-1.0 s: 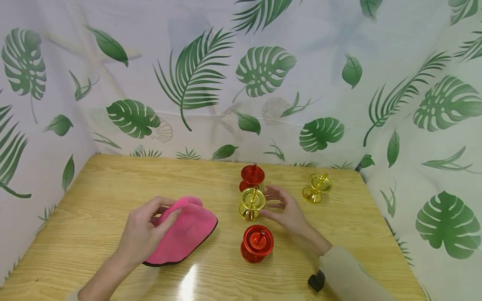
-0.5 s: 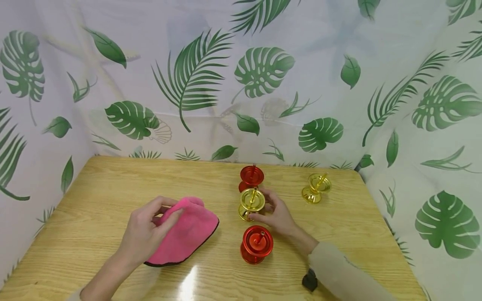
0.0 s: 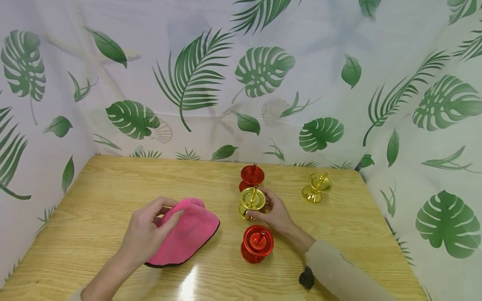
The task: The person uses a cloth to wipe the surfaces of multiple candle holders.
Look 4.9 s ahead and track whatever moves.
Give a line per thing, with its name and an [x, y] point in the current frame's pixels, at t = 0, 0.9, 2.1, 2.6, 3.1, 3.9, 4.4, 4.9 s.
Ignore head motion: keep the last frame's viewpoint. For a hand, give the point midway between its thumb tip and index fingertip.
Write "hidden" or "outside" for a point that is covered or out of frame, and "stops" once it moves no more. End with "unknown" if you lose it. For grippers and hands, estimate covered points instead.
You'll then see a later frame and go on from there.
pink cloth with black edging: [184, 233] [185, 234] [201, 227] [214, 235] [224, 233] [228, 236] [217, 246] [229, 237]
gold candle holder: [252, 202] [259, 203] [274, 207] [260, 225] [257, 230] [258, 230] [261, 229] [257, 233]
left hand: [195, 207] [196, 207] [213, 202] [233, 210] [244, 221] [243, 231] [234, 230] [248, 230]
right hand: [258, 196] [266, 195] [268, 200] [252, 218] [248, 221] [250, 225] [253, 223] [248, 226]

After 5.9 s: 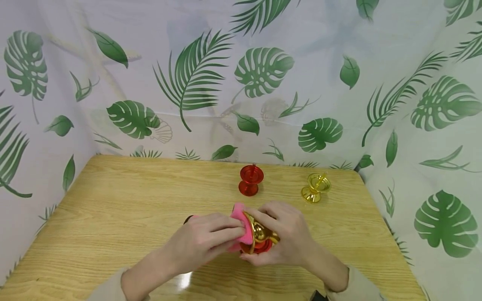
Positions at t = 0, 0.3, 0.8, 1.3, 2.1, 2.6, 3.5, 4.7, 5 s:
pink cloth with black edging: [234, 228] [225, 236] [220, 241] [214, 243] [214, 242] [221, 237] [224, 240] [210, 234] [217, 238]
gold candle holder: [258, 232] [261, 228] [257, 229] [254, 231] [261, 219] [258, 218] [256, 218] [259, 222] [256, 224]
left hand: [250, 231] [243, 226] [239, 224] [239, 222] [232, 217] [242, 216] [249, 217] [230, 207] [237, 214]
right hand: [249, 225] [252, 221] [249, 221] [245, 223] [253, 209] [251, 207] [258, 204] [262, 209] [259, 209]

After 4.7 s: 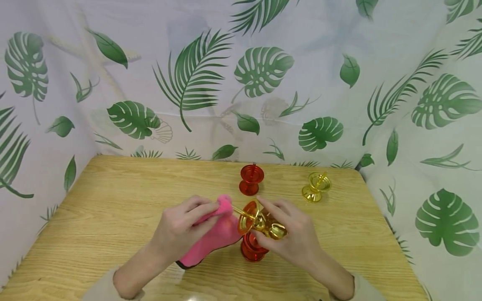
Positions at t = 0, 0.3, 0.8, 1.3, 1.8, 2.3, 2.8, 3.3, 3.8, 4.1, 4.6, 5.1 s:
pink cloth with black edging: [211, 234] [217, 237] [221, 246] [222, 243] [215, 239] [218, 240] [218, 242] [218, 243] [225, 240] stops
gold candle holder: [260, 222] [257, 223] [253, 224] [252, 225] [256, 224] [255, 225] [256, 220] [260, 210] [256, 210] stops
left hand: [231, 207] [237, 214] [246, 217] [244, 219] [232, 211] [238, 217] [237, 214] [235, 217] [245, 215] [247, 215] [243, 211] [244, 210]
right hand: [263, 209] [259, 209] [254, 209] [253, 210] [259, 211] [257, 211] [259, 207] [263, 200] [259, 205] stops

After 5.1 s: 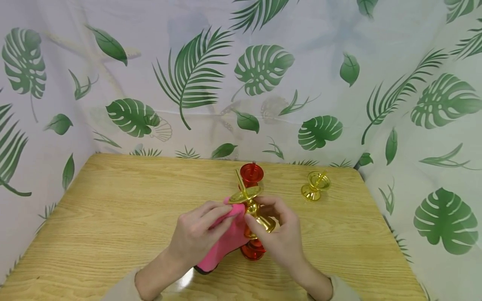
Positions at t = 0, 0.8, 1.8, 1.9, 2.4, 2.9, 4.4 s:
pink cloth with black edging: [224, 237] [224, 238] [225, 238] [226, 238] [222, 240] [207, 240] [213, 216]
gold candle holder: [252, 207] [252, 209] [253, 207] [254, 206] [253, 205] [261, 203] [246, 226]
left hand: [244, 208] [240, 209] [244, 210] [244, 209] [240, 212] [219, 209] [234, 201]
right hand: [257, 204] [257, 205] [256, 203] [257, 202] [257, 200] [266, 200] [251, 220]

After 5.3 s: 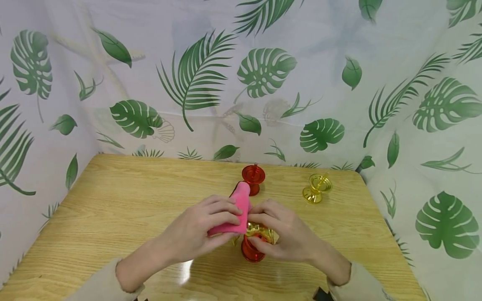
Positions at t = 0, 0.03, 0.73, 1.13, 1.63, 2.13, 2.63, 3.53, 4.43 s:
pink cloth with black edging: [232, 213] [232, 213] [222, 209] [228, 216] [228, 220] [223, 209] [222, 209] [224, 221] [200, 227]
gold candle holder: [252, 229] [252, 229] [250, 221] [247, 230] [246, 238] [249, 225] [252, 221] [242, 238] [251, 225]
left hand: [245, 223] [245, 224] [241, 232] [240, 226] [243, 224] [241, 231] [240, 233] [239, 220] [219, 201]
right hand: [253, 223] [253, 223] [250, 218] [248, 224] [249, 229] [250, 221] [250, 217] [246, 230] [257, 220]

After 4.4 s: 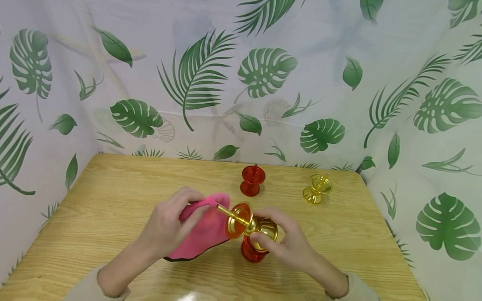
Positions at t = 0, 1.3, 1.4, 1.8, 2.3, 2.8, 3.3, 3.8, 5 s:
pink cloth with black edging: [200, 227] [216, 224] [218, 226] [224, 225] [223, 228] stops
gold candle holder: [251, 226] [248, 210] [248, 208] [252, 205] [250, 206] [251, 204] [251, 206] stops
left hand: [219, 201] [230, 197] [233, 196] [243, 207] stops
right hand: [257, 220] [255, 205] [254, 204] [257, 201] [257, 205] [257, 202] [257, 204] stops

